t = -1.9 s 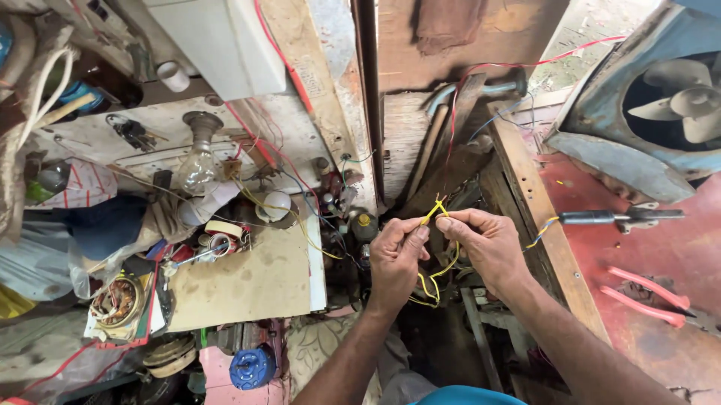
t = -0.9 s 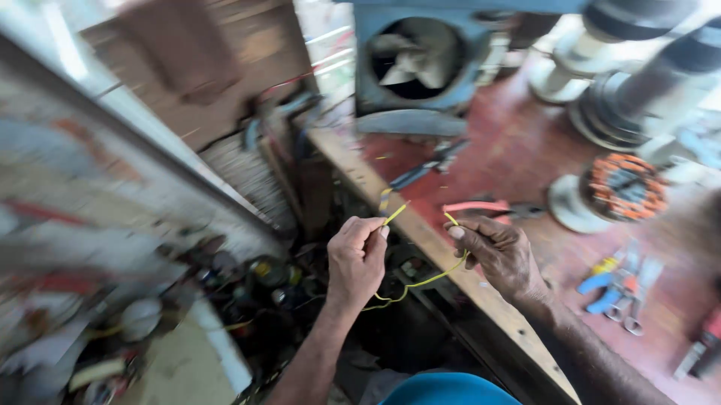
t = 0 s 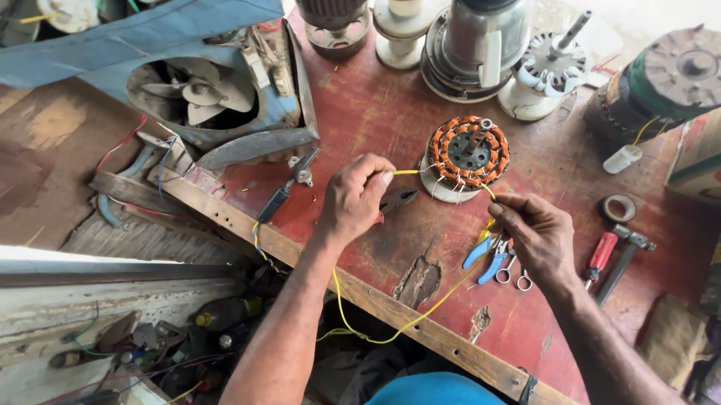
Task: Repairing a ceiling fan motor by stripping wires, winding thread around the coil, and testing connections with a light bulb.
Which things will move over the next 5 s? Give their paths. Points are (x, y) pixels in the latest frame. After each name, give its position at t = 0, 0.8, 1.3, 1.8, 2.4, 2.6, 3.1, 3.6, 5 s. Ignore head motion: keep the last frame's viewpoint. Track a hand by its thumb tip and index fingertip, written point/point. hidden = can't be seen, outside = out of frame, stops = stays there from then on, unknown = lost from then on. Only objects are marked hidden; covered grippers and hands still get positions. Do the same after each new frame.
left hand: (386, 171)/(388, 170) (403, 159)/(400, 161) (401, 158)/(400, 161) (402, 158)/(400, 161) (403, 155)/(401, 158) (402, 156)/(400, 158) (405, 170)/(404, 178) (401, 177)/(398, 181) (400, 179)/(398, 182)
right hand: (498, 210)/(495, 202) (483, 210)/(484, 197) (484, 210)/(483, 197) (483, 212)/(484, 201) (487, 212)/(488, 199) (486, 211)/(487, 200) (490, 221)/(491, 209) stops

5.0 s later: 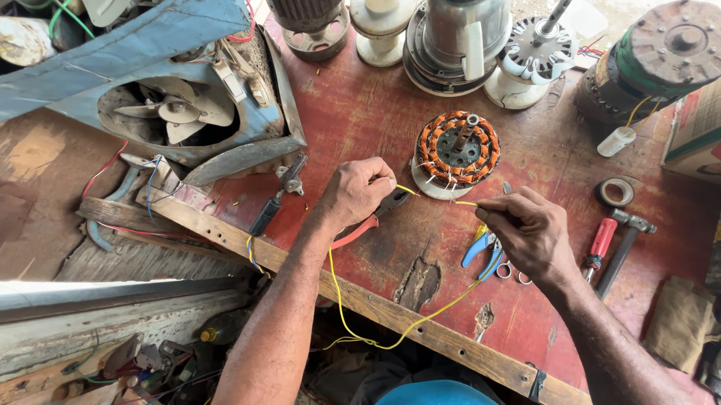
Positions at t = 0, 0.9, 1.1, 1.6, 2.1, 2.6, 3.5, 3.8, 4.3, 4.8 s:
yellow two-lead test wire: (365, 340) (367, 343) (368, 344) (365, 339) (368, 340) (350, 332) (266, 310) (263, 295) stops
left hand: (390, 180)/(388, 182) (390, 179)/(388, 182) (391, 181)/(389, 182) (387, 155)/(387, 157) (388, 156)/(389, 159) (335, 180)/(336, 184) (190, 236)/(190, 237) (196, 235)/(193, 234) (204, 232)/(198, 230) (212, 233)/(209, 225)
right hand: (483, 215)/(482, 203) (496, 206)/(499, 201) (495, 205)/(498, 201) (495, 206)/(498, 200) (499, 207)/(502, 200) (484, 247)/(481, 235) (233, 231)/(239, 225) (232, 226)/(237, 225) (237, 218)/(240, 219) (227, 226)/(230, 223)

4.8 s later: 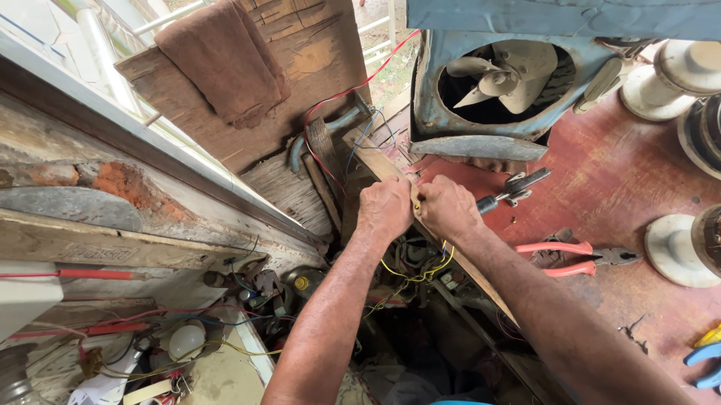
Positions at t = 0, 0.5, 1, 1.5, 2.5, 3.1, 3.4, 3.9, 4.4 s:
left hand: (403, 199)/(402, 190) (410, 204)/(406, 198) (412, 204)/(408, 195) (429, 248)/(396, 214) (232, 388)/(176, 390) outside outside/(95, 397) outside outside
right hand: (421, 200)/(420, 198) (419, 202)/(412, 197) (427, 210)/(430, 193) (433, 240)/(433, 192) (273, 390)/(245, 336) outside outside outside outside

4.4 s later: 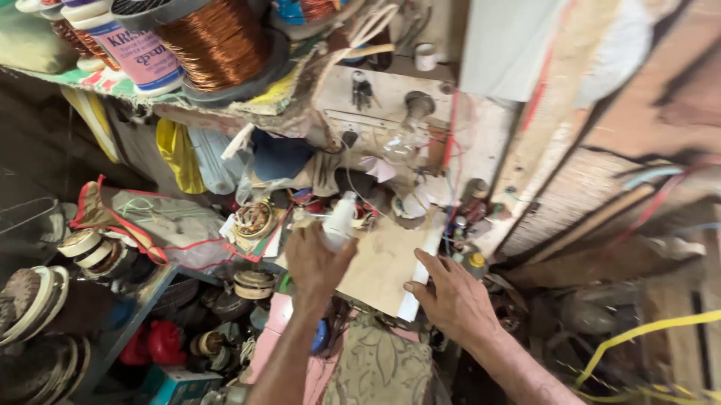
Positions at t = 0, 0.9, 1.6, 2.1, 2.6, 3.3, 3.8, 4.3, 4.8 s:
white LED bulb: (339, 222) outside hidden hidden hidden hidden hidden hidden hidden
left hand: (354, 244)/(321, 226) outside unknown
right hand: (408, 286)/(419, 247) outside unknown

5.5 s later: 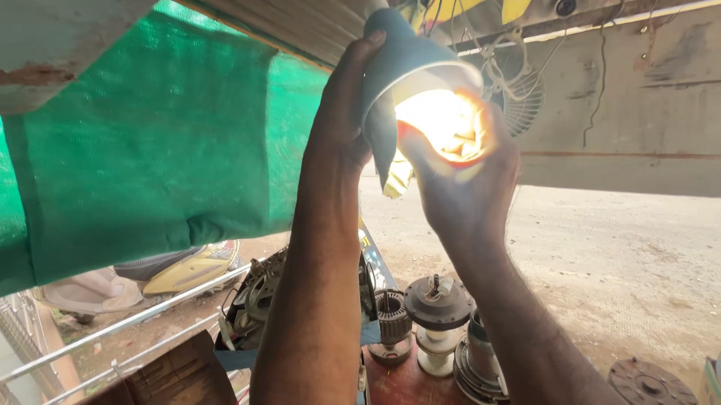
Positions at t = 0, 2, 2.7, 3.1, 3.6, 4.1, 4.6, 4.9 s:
left hand: (375, 37)/(404, 41) (404, 277)/(384, 260) outside outside outside outside outside outside
right hand: (404, 131)/(446, 94) (506, 256)/(465, 247) outside outside outside outside outside outside

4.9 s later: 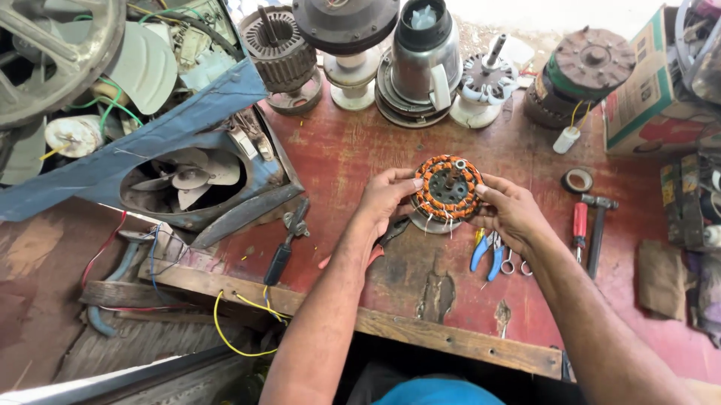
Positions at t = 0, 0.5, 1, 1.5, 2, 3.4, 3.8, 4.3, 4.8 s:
copper-wound fan stator on white spool: (447, 187) (445, 201) (444, 207) (442, 185) (442, 185) (442, 185) (442, 185) (442, 185) hidden
red-handled pliers: (381, 243) (382, 227) (356, 220) stops
left hand: (416, 182)/(415, 177) (383, 234)/(381, 219) (417, 183)/(415, 185) (409, 179)/(391, 179) (426, 210)/(416, 217) (429, 228)/(419, 225) (416, 240)/(400, 235) (378, 284)/(331, 264) outside
right hand: (481, 187)/(471, 178) (483, 196)/(475, 182) (479, 201)/(471, 188) (492, 194)/(493, 201) (466, 221)/(465, 231) (486, 233)/(496, 252) (455, 224)/(465, 194) (410, 263)/(397, 219) outside/(192, 385)

